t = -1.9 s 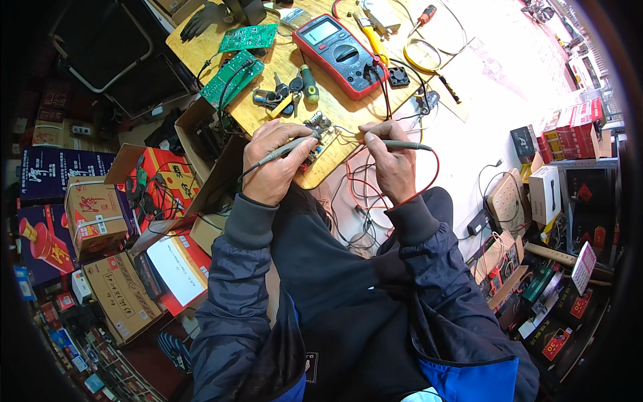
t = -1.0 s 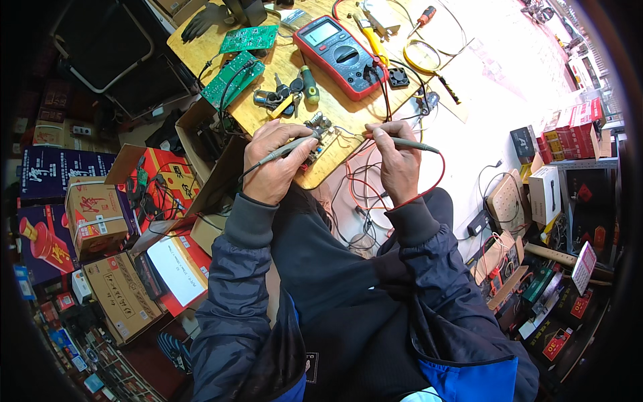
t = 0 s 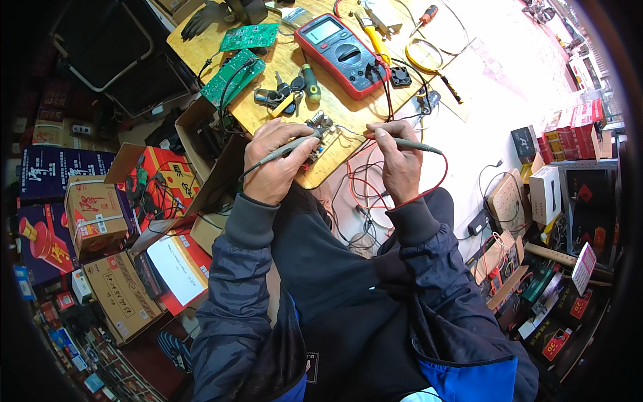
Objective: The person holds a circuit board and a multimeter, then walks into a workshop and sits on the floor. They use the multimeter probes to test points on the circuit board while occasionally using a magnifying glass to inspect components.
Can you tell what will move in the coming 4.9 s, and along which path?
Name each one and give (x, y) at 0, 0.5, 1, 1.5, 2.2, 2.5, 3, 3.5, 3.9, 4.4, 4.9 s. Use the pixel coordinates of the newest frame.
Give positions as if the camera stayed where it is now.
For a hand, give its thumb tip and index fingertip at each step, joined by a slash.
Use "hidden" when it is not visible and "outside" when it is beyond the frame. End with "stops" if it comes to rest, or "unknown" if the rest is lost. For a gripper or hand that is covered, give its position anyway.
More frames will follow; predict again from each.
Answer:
grey multimeter probe with black lead: (285, 149) (285, 148) (285, 149) (286, 149) (282, 149) (246, 172) (281, 226) (288, 217) (286, 215) (292, 207) (283, 189)
grey multimeter probe with red lead: (405, 142) (406, 141) (406, 140) (406, 142) (416, 143) (429, 159) (430, 180) (365, 143) (358, 176) (360, 168) (370, 173)
small circuit board with blue transformer: (314, 139) (314, 139) (314, 139) (314, 139) (314, 139) (314, 139) (314, 139) (311, 138) (306, 150) stops
left hand: (313, 142)/(309, 133) (313, 142)/(310, 133) (313, 142)/(309, 133) (314, 142)/(310, 134) (306, 138)/(303, 128) (263, 158)/(260, 144) (294, 214)/(292, 197) (295, 202)/(307, 189) (291, 200)/(298, 185) (297, 192)/(305, 178) (288, 173)/(295, 160)
right hand: (379, 131)/(374, 130) (382, 128)/(375, 128) (383, 127)/(376, 127) (383, 128)/(376, 129) (397, 129)/(393, 129) (411, 144)/(405, 140) (409, 167)/(404, 153) (352, 136)/(354, 111) (340, 167)/(340, 145) (344, 160)/(346, 137) (349, 167)/(352, 146)

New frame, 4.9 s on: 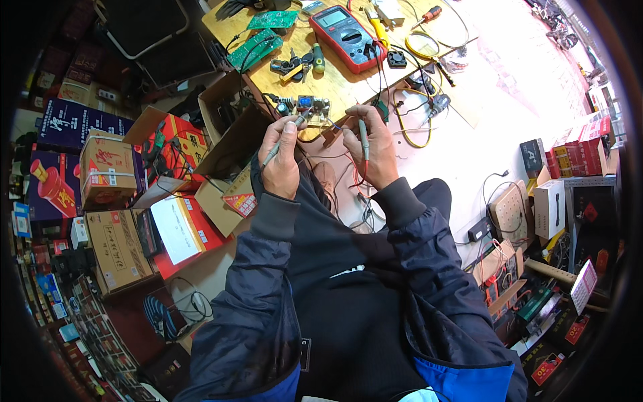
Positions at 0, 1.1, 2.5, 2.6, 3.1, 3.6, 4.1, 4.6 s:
grey multimeter probe with black lead: (282, 141) (302, 151) hidden hidden (306, 149) (306, 139) (305, 141) (299, 142)
grey multimeter probe with red lead: (364, 139) (390, 156) (366, 140) (366, 139) (366, 135) (360, 125) stops
left hand: (289, 125)/(297, 119) (318, 136)/(315, 126) unknown
right hand: (345, 131)/(349, 113) (365, 139)/(363, 122) (347, 134)/(342, 124) (345, 134)/(341, 123) (345, 132)/(342, 121) (342, 124)/(340, 117) stops

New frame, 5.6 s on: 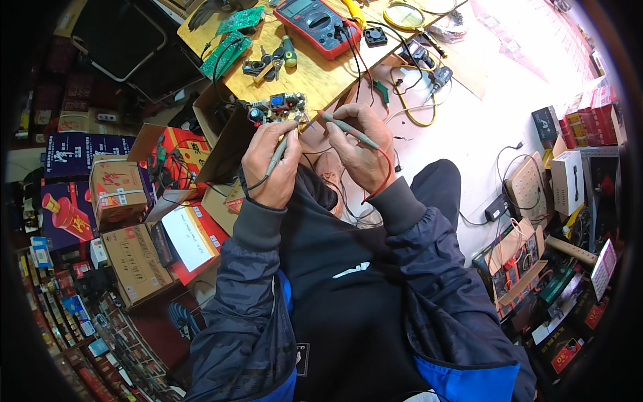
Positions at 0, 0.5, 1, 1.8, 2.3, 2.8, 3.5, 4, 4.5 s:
grey multimeter probe with black lead: (278, 154) (284, 153) (288, 150) stops

